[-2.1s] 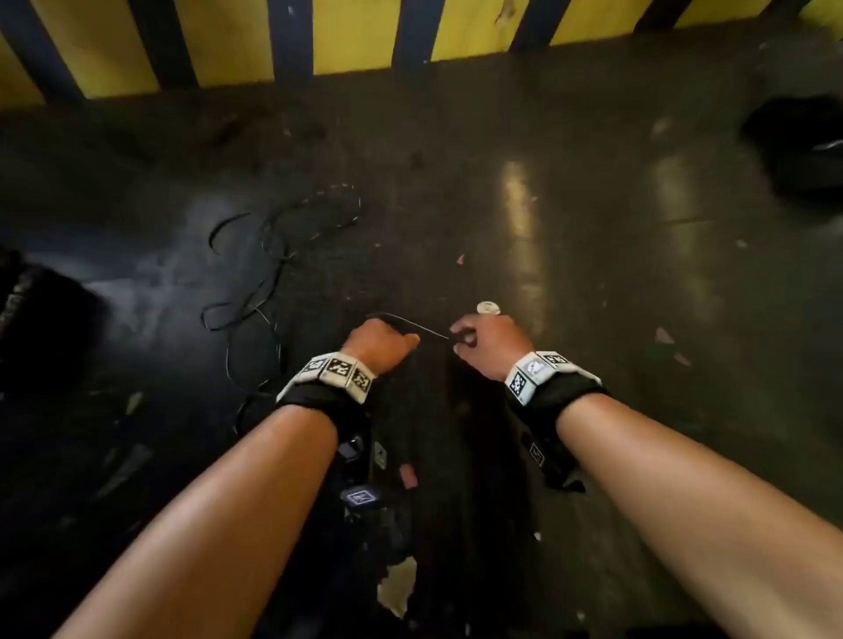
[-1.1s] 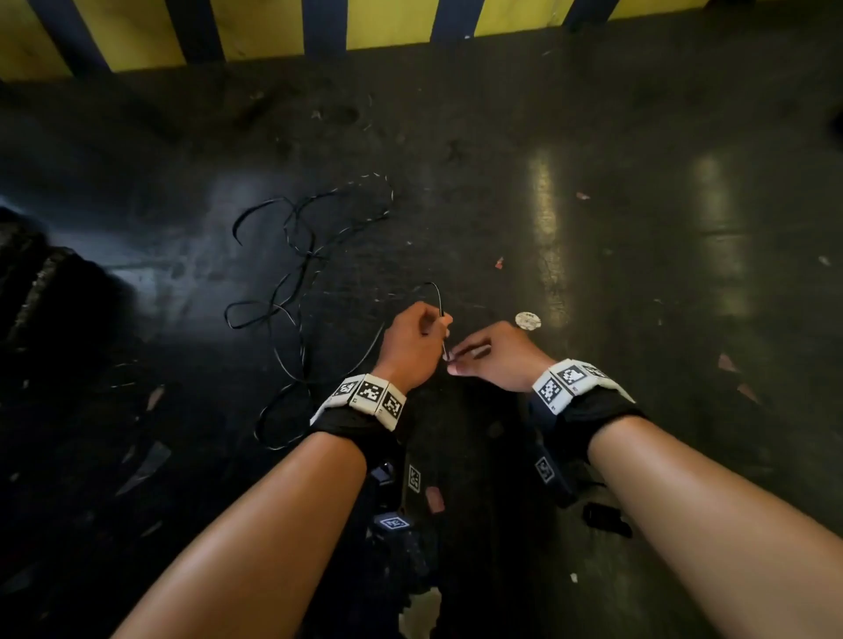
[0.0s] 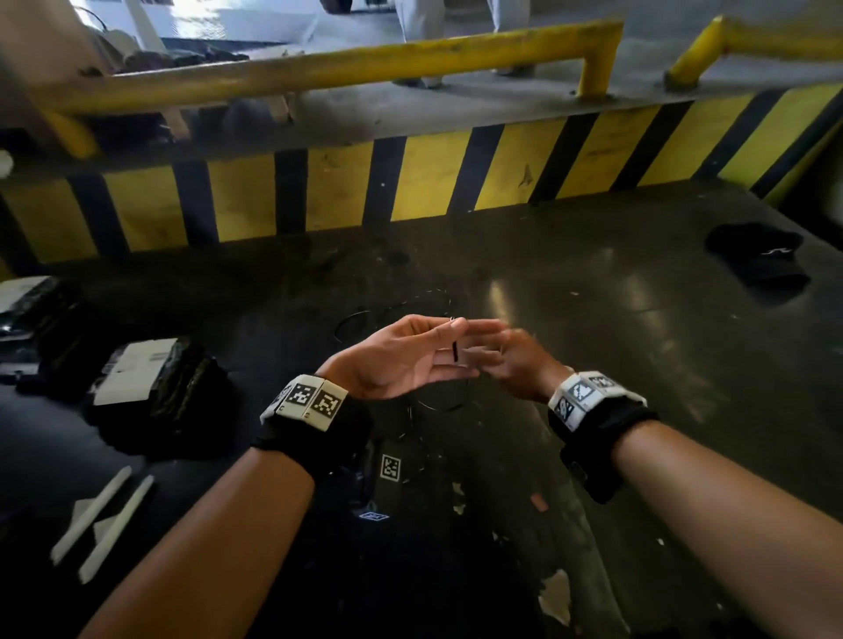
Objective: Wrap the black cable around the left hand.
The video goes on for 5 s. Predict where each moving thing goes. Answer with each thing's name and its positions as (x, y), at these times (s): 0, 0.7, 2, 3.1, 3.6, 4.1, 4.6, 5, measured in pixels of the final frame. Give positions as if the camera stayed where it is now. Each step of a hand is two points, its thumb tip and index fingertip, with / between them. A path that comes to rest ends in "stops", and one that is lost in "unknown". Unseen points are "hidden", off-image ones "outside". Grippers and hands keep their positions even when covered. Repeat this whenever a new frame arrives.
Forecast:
black cable: (441, 382) (421, 410) (435, 390) (434, 388) (441, 381) (448, 360) (440, 344) (431, 345)
left hand: (461, 327)/(494, 331) (417, 328)/(439, 316) (438, 315)/(472, 302) (445, 335)/(460, 333) (448, 338)/(475, 336) (450, 279)/(478, 269) (432, 262)/(454, 253) (425, 289)/(447, 282)
right hand: (466, 368)/(460, 362) (442, 409)/(436, 415) (454, 348)/(449, 349) (456, 307)/(450, 315) (436, 292)/(436, 288) (453, 323)/(448, 329) (450, 392)/(440, 396) (450, 381)/(457, 395)

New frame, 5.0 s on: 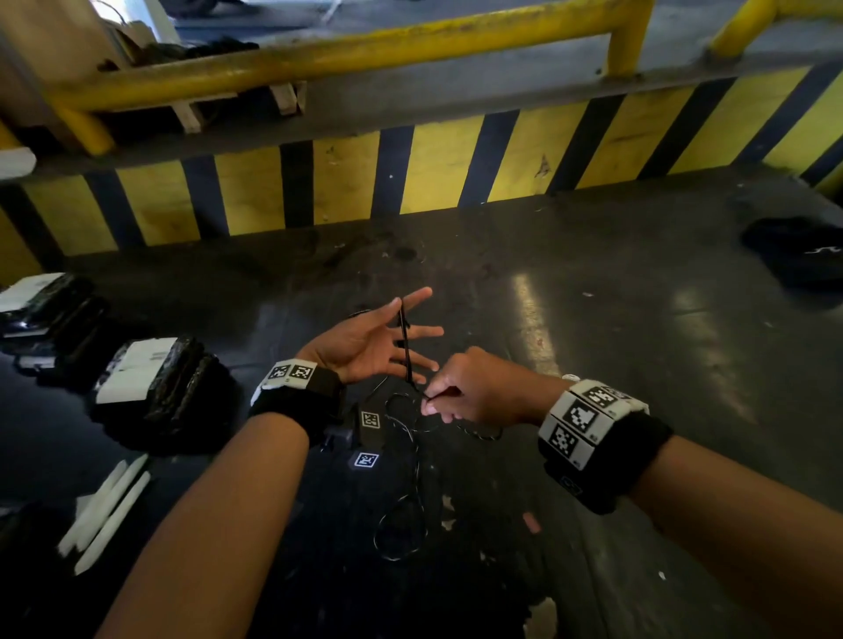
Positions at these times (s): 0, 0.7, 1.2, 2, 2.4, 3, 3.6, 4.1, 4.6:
black cable: (408, 362) (426, 381) (421, 371) (398, 341) (400, 381) (403, 385) (410, 328) (397, 344) (401, 390)
left hand: (403, 302)/(430, 293) (431, 344)/(463, 341) (421, 327)/(461, 320) (390, 291)/(416, 280) (409, 341)/(424, 339) (410, 350)/(439, 346) (400, 286)/(441, 274) (390, 303)/(418, 295) (411, 358)/(425, 354)
right hand: (426, 403)/(434, 418) (428, 282)/(418, 281) (441, 305)/(429, 301) (423, 424)/(414, 430) (427, 342)/(420, 355) (395, 297)/(388, 296) (424, 387)/(417, 390) (419, 425)/(408, 427) (415, 342)/(402, 354)

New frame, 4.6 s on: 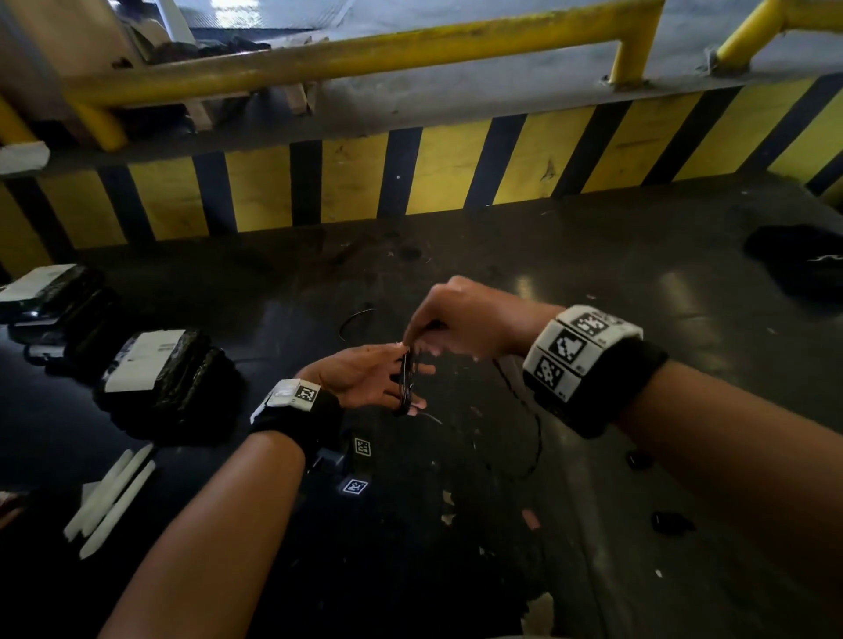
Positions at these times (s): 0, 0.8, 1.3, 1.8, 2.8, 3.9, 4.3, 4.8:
black cable: (406, 382) (408, 373) (414, 308) (405, 327) (410, 366) (404, 313) (403, 342) (424, 371)
left hand: (417, 350)/(430, 349) (410, 337)/(445, 333) (409, 267)/(448, 260) (399, 289)/(424, 283) (412, 329)/(442, 327) (400, 274)/(430, 265) (401, 305)/(426, 303) (434, 342)/(455, 341)
right hand: (421, 335)/(409, 346) (422, 304)/(417, 304) (420, 385)/(410, 389) (419, 401)/(413, 409) (410, 269)/(401, 272) (412, 429)/(400, 433) (427, 402)/(425, 413) (437, 301)/(430, 310)

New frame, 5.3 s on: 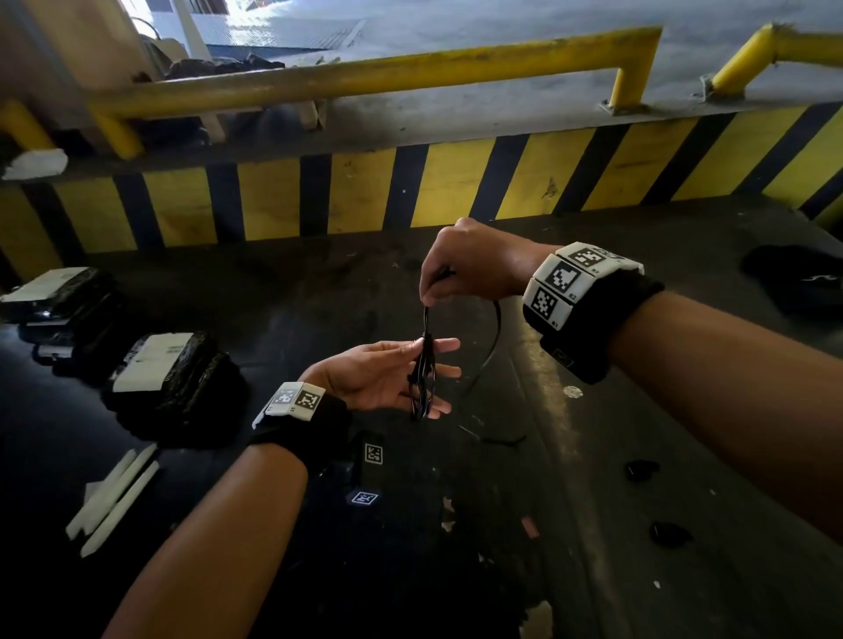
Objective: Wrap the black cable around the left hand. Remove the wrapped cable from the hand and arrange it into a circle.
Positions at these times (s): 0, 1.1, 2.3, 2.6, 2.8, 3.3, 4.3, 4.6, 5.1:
black cable: (423, 377) (410, 320) (429, 380) (428, 363) (418, 331) (403, 314) (418, 391) (423, 396) (415, 383)
left hand: (431, 344)/(455, 344) (404, 285)/(435, 282) (433, 348)/(463, 348) (428, 337)/(465, 333) (416, 305)/(452, 299) (394, 281)/(427, 276) (425, 362)/(446, 365) (430, 368)/(462, 374) (417, 349)/(433, 365)
right hand: (427, 294)/(423, 297) (423, 421)/(412, 420) (424, 284)/(414, 288) (446, 312)/(434, 310) (443, 359)/(435, 362) (412, 418)/(403, 413) (432, 324)/(419, 324) (443, 328)/(429, 332) (443, 360)/(422, 342)

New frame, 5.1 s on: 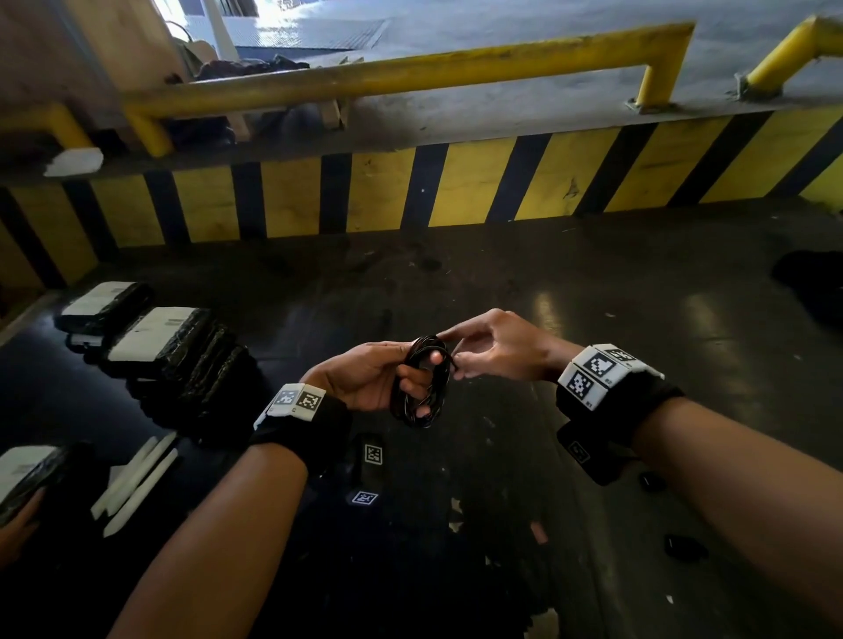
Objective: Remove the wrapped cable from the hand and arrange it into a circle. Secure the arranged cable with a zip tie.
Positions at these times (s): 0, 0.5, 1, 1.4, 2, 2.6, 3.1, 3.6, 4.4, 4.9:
black cable: (424, 382) (439, 393) (479, 415) (534, 429) (587, 444) (593, 446) (581, 444) (574, 437) (580, 438) (610, 471)
left hand: (427, 348)/(442, 364) (434, 353)/(424, 371) (486, 357)/(474, 400) (539, 384)/(536, 408) (590, 393)/(587, 416) (595, 394)/(591, 421) (577, 390)/(576, 419) (568, 386)/(569, 412) (573, 387)/(575, 413) (614, 421)/(610, 444)
right hand: (453, 360)/(433, 342) (457, 373)/(461, 382) (498, 399)/(500, 412) (553, 416)/(552, 426) (602, 431)/(591, 447) (628, 441)/(618, 429) (615, 449)/(613, 434) (601, 434)/(600, 430) (610, 420)/(616, 427) (713, 489)/(702, 490)

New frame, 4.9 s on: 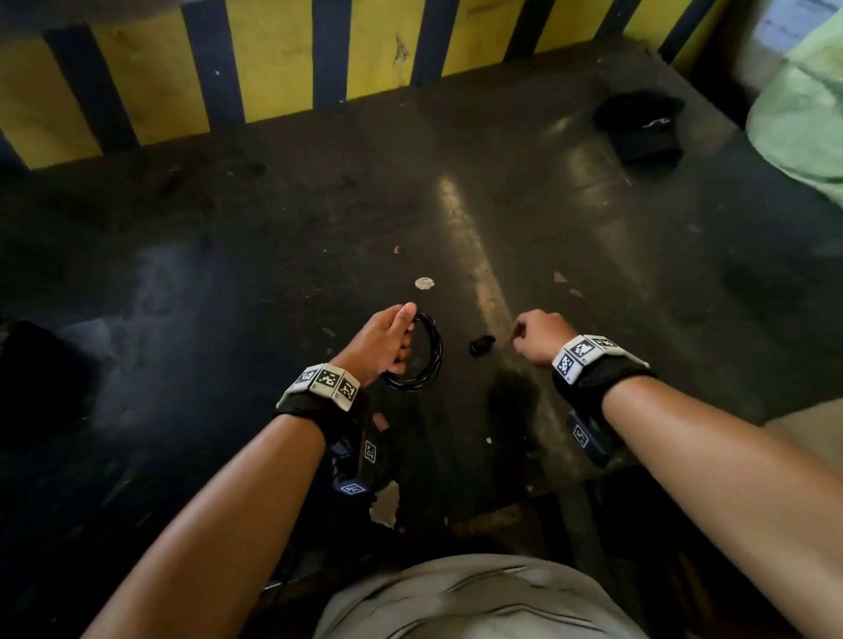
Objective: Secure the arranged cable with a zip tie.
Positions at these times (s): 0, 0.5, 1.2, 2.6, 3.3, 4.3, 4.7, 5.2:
black cable: (412, 352) (442, 381) (431, 385) (420, 388) (431, 390) (452, 383) (481, 377) (511, 366)
small black cable tie: (495, 396) (495, 396) (473, 380) (441, 364) (443, 374) (468, 363) (503, 359) (538, 352)
left hand: (412, 303)/(409, 327) (447, 339)/(443, 361) (434, 340)/(432, 361) (424, 341)/(427, 362) (438, 343)/(438, 362) (457, 343)/(452, 367) (473, 356)/(475, 362) (487, 335)/(483, 334)
right hand: (513, 341)/(506, 345) (500, 394)/(494, 390) (469, 378)/(467, 372) (450, 368)/(443, 361) (444, 376)/(445, 376) (464, 384)/(463, 357) (493, 372)/(487, 347) (526, 363)/(520, 337)

